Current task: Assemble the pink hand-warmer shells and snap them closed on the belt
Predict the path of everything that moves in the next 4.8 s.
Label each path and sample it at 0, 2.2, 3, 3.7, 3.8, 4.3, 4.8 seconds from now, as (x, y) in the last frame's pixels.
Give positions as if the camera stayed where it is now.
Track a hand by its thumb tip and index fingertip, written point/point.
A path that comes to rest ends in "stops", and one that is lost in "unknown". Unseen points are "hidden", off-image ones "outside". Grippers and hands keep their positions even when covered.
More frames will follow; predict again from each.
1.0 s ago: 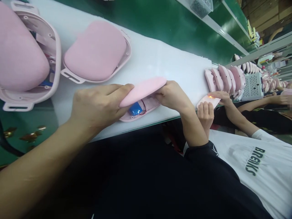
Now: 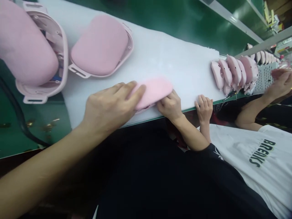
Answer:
pink hand-warmer shell: (151, 94) (167, 54) stops
pink hand-warmer shell: hidden (150, 104) (134, 101) (138, 101) stops
left hand: (137, 98)/(141, 86) (132, 108)/(159, 97) (136, 96)/(138, 84) (142, 98)/(147, 85) (142, 99)/(148, 86) (142, 99)/(146, 87) (141, 97)/(146, 84)

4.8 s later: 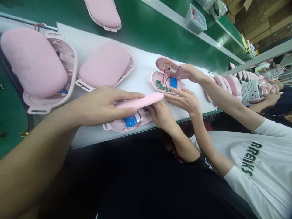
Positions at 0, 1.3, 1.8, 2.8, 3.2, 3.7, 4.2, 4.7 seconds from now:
left hand: (138, 109)/(144, 97) (136, 115)/(139, 100) (139, 115)/(143, 99) unknown
right hand: (154, 102)/(149, 100) (149, 108)/(142, 111) (152, 105)/(145, 107) (150, 111)/(139, 107) (138, 116)/(137, 116) (128, 113)/(131, 119) (141, 117)/(142, 117) (146, 103)/(141, 104)

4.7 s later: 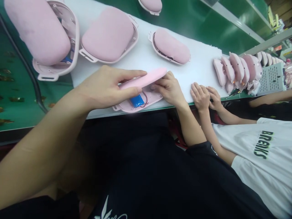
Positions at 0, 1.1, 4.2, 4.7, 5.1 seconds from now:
pink hand-warmer shell: (170, 47) (170, 47) (147, 89) (148, 75) (148, 78)
pink hand-warmer shell: (141, 91) (142, 91) (237, 87) stops
right hand: (152, 83)/(147, 85) (153, 84)/(148, 86) (155, 97)/(145, 72) (146, 86)/(146, 88) (138, 82)/(142, 86)

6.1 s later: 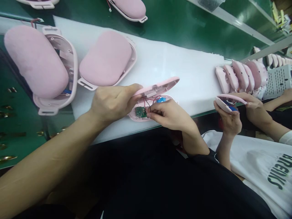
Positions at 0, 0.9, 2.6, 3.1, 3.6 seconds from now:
pink hand-warmer shell: (153, 99) (142, 101) (150, 107) (140, 101) (128, 101)
left hand: (135, 94)/(140, 85) (140, 97)/(142, 91) (132, 91)/(134, 84) unknown
right hand: (148, 113)/(151, 118) (149, 111)/(147, 114) (159, 102)/(157, 99) (145, 108)/(142, 112) (145, 105)/(143, 109)

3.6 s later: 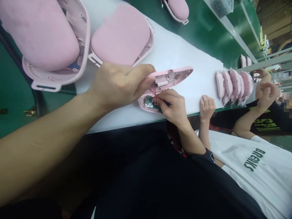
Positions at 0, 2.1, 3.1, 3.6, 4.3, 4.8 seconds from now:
pink hand-warmer shell: (163, 89) (226, 103) stops
pink hand-warmer shell: hidden (164, 105) (153, 96) (160, 97) (162, 96) (159, 98)
left hand: (153, 76)/(150, 73) (154, 121)/(157, 96) (149, 94)/(152, 81) (158, 98)/(159, 88) (158, 97)/(157, 87) (156, 102)/(155, 91)
right hand: (155, 97)/(152, 101) (175, 108)/(175, 101) (154, 98)/(151, 99) (152, 105)/(149, 109) (155, 102)/(150, 105) (155, 112)/(148, 109)

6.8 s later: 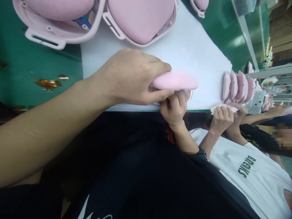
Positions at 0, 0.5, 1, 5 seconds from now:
pink hand-warmer shell: (174, 84) (174, 85) (171, 83) (251, 109)
left hand: (168, 91)/(164, 80) (168, 91)/(163, 82) (168, 88)/(162, 74) unknown
right hand: (162, 95)/(160, 93) (166, 95)/(160, 97) (166, 95)/(164, 95) (139, 87)/(145, 89)

